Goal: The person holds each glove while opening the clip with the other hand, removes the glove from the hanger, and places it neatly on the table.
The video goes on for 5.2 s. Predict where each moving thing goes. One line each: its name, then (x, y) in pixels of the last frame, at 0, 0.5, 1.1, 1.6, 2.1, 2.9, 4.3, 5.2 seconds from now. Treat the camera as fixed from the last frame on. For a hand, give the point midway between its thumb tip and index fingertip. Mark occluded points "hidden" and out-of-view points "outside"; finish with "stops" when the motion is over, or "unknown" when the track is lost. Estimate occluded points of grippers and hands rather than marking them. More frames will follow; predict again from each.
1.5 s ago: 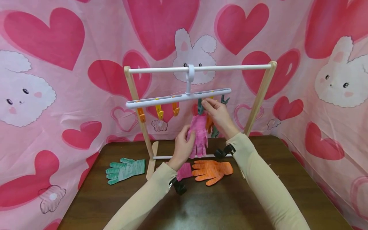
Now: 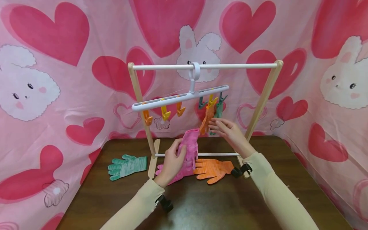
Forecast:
pink knit glove: (189, 152) (185, 159) (184, 169) (187, 185) (184, 193) (184, 190) (177, 197) (177, 197)
left hand: (187, 144) (184, 153) (182, 170) (185, 188) (189, 204) (185, 200) (194, 163) (198, 133)
right hand: (214, 120) (220, 137) (225, 149) (225, 156) (224, 163) (223, 166) (225, 152) (223, 124)

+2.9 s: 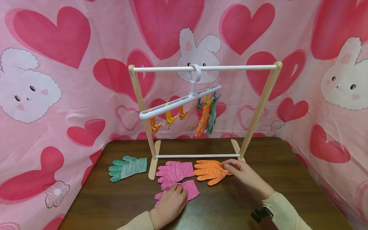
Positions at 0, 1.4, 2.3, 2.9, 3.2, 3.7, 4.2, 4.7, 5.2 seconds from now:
orange knit glove: (204, 118) (204, 118) (204, 118) (206, 118) (207, 116) (207, 116) (208, 125) (209, 129) (211, 134)
left hand: (186, 201) (195, 165) (199, 134) (203, 121) (205, 116) (206, 114) (206, 118) (208, 122) (209, 124)
right hand: (223, 167) (225, 154) (223, 125) (220, 116) (219, 116) (218, 115) (216, 106) stops

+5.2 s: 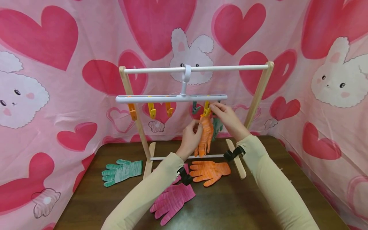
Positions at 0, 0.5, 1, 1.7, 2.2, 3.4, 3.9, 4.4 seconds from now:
orange knit glove: (205, 135) (205, 135) (206, 137) (198, 147) (197, 156) (212, 166) (231, 187) (225, 206)
left hand: (203, 125) (204, 125) (204, 128) (197, 139) (196, 147) (210, 168) (228, 192) (231, 206)
right hand: (209, 105) (210, 105) (212, 104) (213, 105) (215, 106) (230, 140) (240, 151) (242, 153)

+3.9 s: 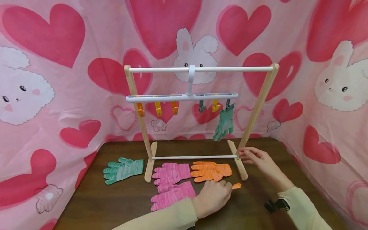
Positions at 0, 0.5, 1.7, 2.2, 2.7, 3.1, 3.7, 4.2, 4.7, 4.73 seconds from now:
orange knit glove: (233, 187) (226, 207) (226, 202) (225, 204) (221, 200) stops
green knit glove: (225, 123) (225, 123) (225, 123) (225, 123) (225, 123) (225, 123) (219, 112) (220, 110) (222, 118) (222, 118)
left hand: (230, 193) (232, 207) (228, 203) (228, 197) (218, 156) (212, 133) (216, 120) (213, 114) (218, 116) (218, 116)
right hand: (243, 152) (245, 154) (245, 157) (244, 154) (240, 141) (237, 131) (236, 131) (236, 129) (239, 130) (239, 130)

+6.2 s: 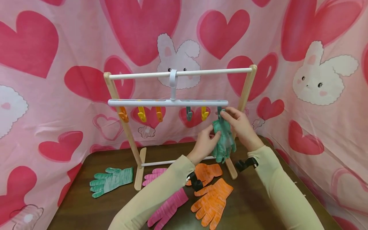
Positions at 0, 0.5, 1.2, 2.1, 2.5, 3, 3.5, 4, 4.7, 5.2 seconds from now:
green knit glove: (223, 139) (223, 138) (220, 142) (205, 152) (196, 158) (176, 165) (154, 172) (134, 181) (119, 180) (115, 201)
left hand: (222, 133) (223, 132) (218, 137) (204, 148) (194, 156) (172, 164) (149, 173) (129, 181) (112, 182) (115, 201)
right hand: (221, 111) (223, 108) (224, 106) (224, 106) (224, 113) (218, 133) (219, 147) (224, 154) (226, 160) (227, 163)

